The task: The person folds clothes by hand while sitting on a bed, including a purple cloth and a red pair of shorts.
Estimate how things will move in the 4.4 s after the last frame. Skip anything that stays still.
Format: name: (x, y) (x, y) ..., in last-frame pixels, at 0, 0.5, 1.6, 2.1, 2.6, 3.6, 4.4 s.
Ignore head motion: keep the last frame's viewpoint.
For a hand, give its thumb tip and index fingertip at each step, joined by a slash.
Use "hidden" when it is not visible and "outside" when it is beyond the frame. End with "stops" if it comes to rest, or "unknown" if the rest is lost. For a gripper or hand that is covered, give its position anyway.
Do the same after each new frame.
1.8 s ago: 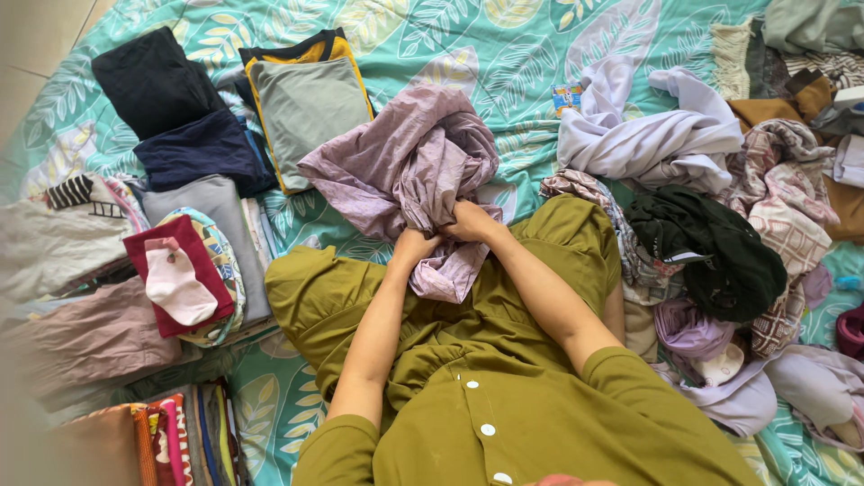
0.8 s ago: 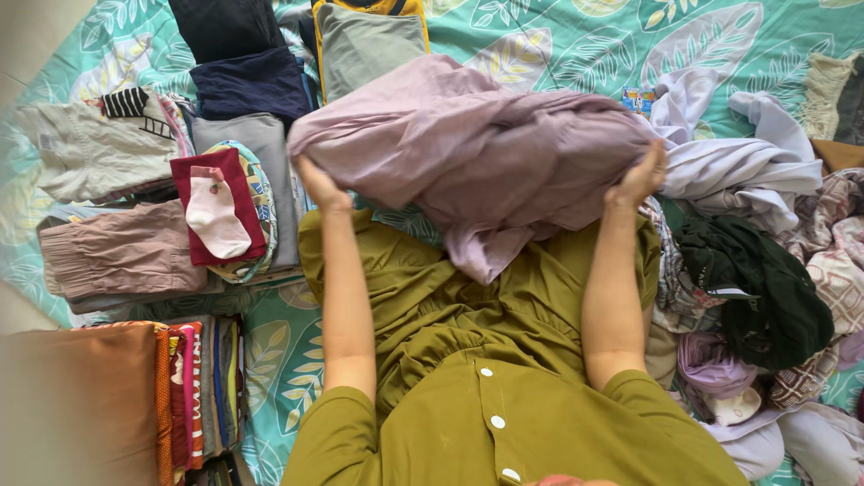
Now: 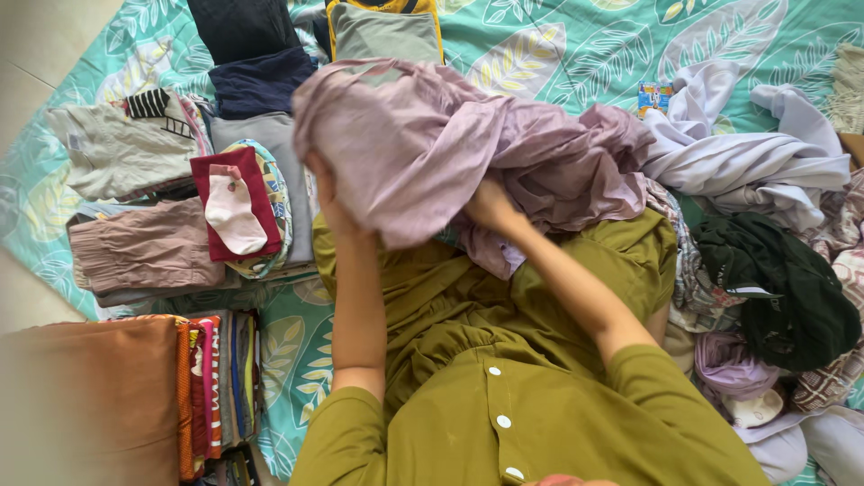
purple cloth: (459, 151) (469, 116) (537, 130) (525, 138) (537, 137) (557, 123) (566, 129)
left hand: (312, 163)/(337, 132) (226, 205)/(249, 166) (402, 180)/(381, 191) (375, 167)/(355, 169) (433, 178)/(418, 157) (485, 193)/(490, 185) (467, 177)/(462, 172)
right hand: (464, 189)/(466, 171) (530, 122)/(540, 106) (659, 156)/(678, 151) (593, 114)/(658, 95) (484, 188)/(512, 140) (508, 184)/(507, 160) (519, 170)/(524, 169)

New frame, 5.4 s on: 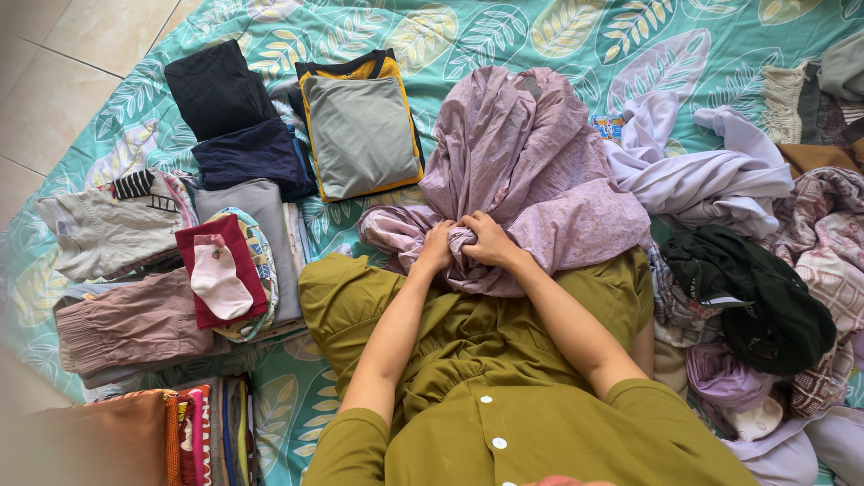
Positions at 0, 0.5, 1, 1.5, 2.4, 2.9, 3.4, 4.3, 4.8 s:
purple cloth: (520, 175) (510, 177) (509, 189) (505, 192) (505, 190) (505, 190) (501, 181) (409, 218) (409, 218)
left hand: (457, 243)/(461, 225) (458, 246)/(463, 230) (459, 256)/(466, 243) (454, 254)/(463, 246) (450, 254)/(458, 243) (450, 256)/(457, 243) (503, 193)/(511, 181) (587, 79)/(589, 51) (581, 99)/(582, 75)
right hand: (462, 246)/(460, 226) (469, 256)/(464, 233) (477, 278)/(464, 249) (478, 279)/(469, 252) (479, 276)/(472, 251) (477, 276)/(471, 251) (508, 219)/(510, 194) (692, 28)/outside outside

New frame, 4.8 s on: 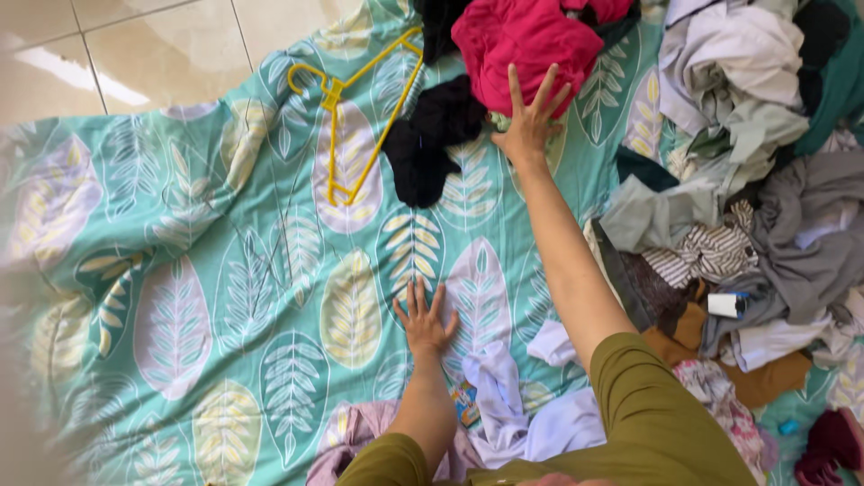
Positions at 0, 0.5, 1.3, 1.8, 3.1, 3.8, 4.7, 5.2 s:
red shorts: (524, 47) (534, 36) (444, 356) stops
black clothes: (432, 128) (432, 128) (432, 128) (432, 128) (450, 274) (456, 286) stops
navy patterned garment: hidden hidden (561, 83) (561, 83) (537, 260) (538, 226) stops
pale pink sock: hidden hidden (581, 148) (581, 148) (581, 148) (563, 123) hidden hidden
mint green sock: hidden hidden hidden hidden outside outside (472, 38) (497, 107)
left hand: (454, 310)/(441, 283) (453, 300)/(442, 274) (445, 284)/(441, 266) (450, 288)/(446, 271) (443, 288)/(440, 270) (434, 280)/(429, 262) (415, 281)/(407, 266) (421, 301)/(413, 286)
right hand: (487, 137)/(513, 63) (536, 99)/(540, 63) (476, 347)/(465, 312) (507, 65)/(519, 46) (466, 317)/(475, 306) (547, 158)/(563, 127) (482, 80)/(481, 47) (507, 150)/(502, 132)

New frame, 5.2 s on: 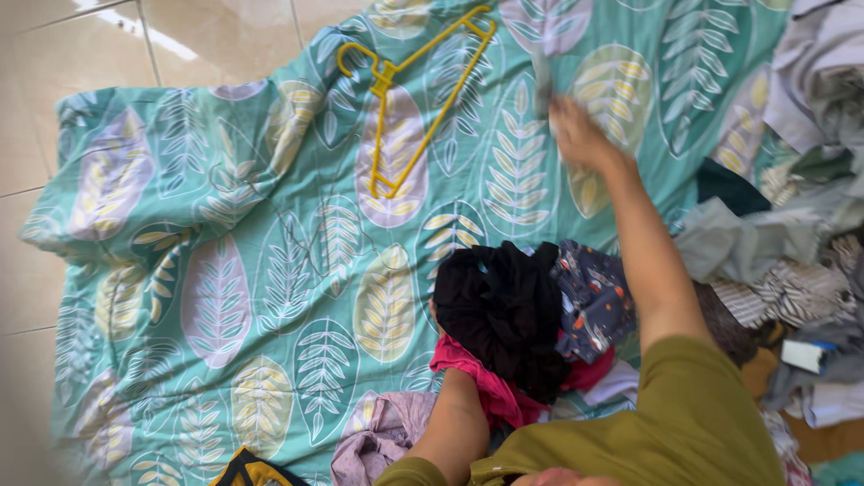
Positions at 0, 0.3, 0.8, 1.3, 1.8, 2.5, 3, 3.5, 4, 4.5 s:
red shorts: (489, 385) (489, 385) (473, 446) outside outside outside stops
black clothes: (502, 311) (502, 311) (451, 333) (438, 353) (467, 408) stops
navy patterned garment: (594, 297) (579, 365) (549, 421) (533, 444) (558, 423) stops
mint green sock: (543, 81) (559, 259) (554, 340) (547, 468) outside outside outside outside outside outside
left hand: (463, 307)/(455, 292) (468, 309)/(459, 294) (464, 339)/(454, 322) (463, 407)/(450, 388) (464, 467)/(456, 439) outside outside outside outside outside
right hand: (559, 130)/(552, 107) (570, 289)/(558, 274) (516, 337)/(506, 327) (504, 372)/(488, 358) outside/(541, 467) outside outside outside outside outside

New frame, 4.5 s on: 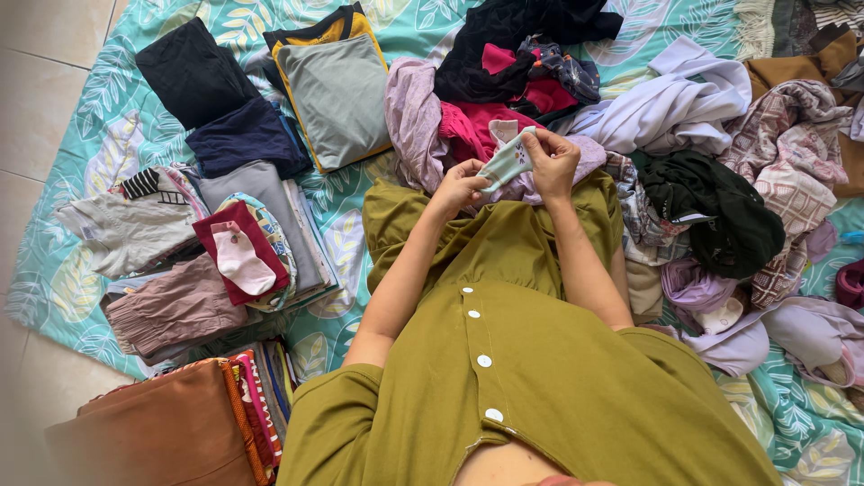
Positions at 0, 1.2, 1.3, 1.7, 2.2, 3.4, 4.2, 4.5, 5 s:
pale pink sock: (504, 131) (504, 131) (504, 131) (504, 131) (487, 146) (492, 131) (492, 141) (491, 148) (483, 149)
mint green sock: (506, 163) (419, 193) (402, 206) (385, 225) stops
left hand: (489, 182)/(488, 173) (415, 198)/(408, 192) (397, 210)/(392, 204) (386, 234)/(382, 230) (435, 168)/(433, 157) (474, 130)/(461, 132) (473, 137)/(474, 135) (472, 150)/(468, 157) (459, 148)/(467, 147)
right hand: (525, 134)/(527, 132) (457, 183)/(453, 173) (441, 195)/(436, 186) (428, 201)/(427, 198) (505, 164)/(516, 151) (532, 117)/(541, 104) (530, 135)/(536, 125) (534, 139)/(542, 138) (531, 135)/(536, 142)

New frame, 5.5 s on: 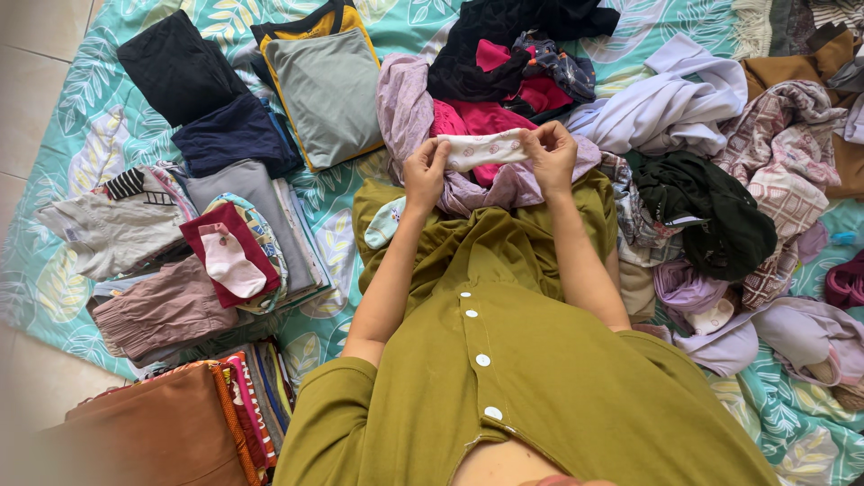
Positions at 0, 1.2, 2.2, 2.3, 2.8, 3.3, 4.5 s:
red shorts: (483, 121) (483, 121) (483, 121) (483, 121) (483, 121) (483, 121) (514, 110)
pale pink sock: (483, 149) (482, 150) (485, 143) (480, 142) (392, 210) (385, 219) (373, 231)
left hand: (446, 143)/(451, 141) (459, 158)/(451, 141) (454, 152)/(448, 145) (444, 152)/(438, 146) (369, 224)/(359, 222) (369, 236)/(352, 242) (476, 126)/(467, 100)
right hand: (523, 130)/(532, 140) (516, 152)/(520, 137) (523, 124)/(523, 125) (513, 122)/(513, 123) (413, 177)/(414, 172) (403, 195)/(411, 186) (539, 60)/(535, 76)

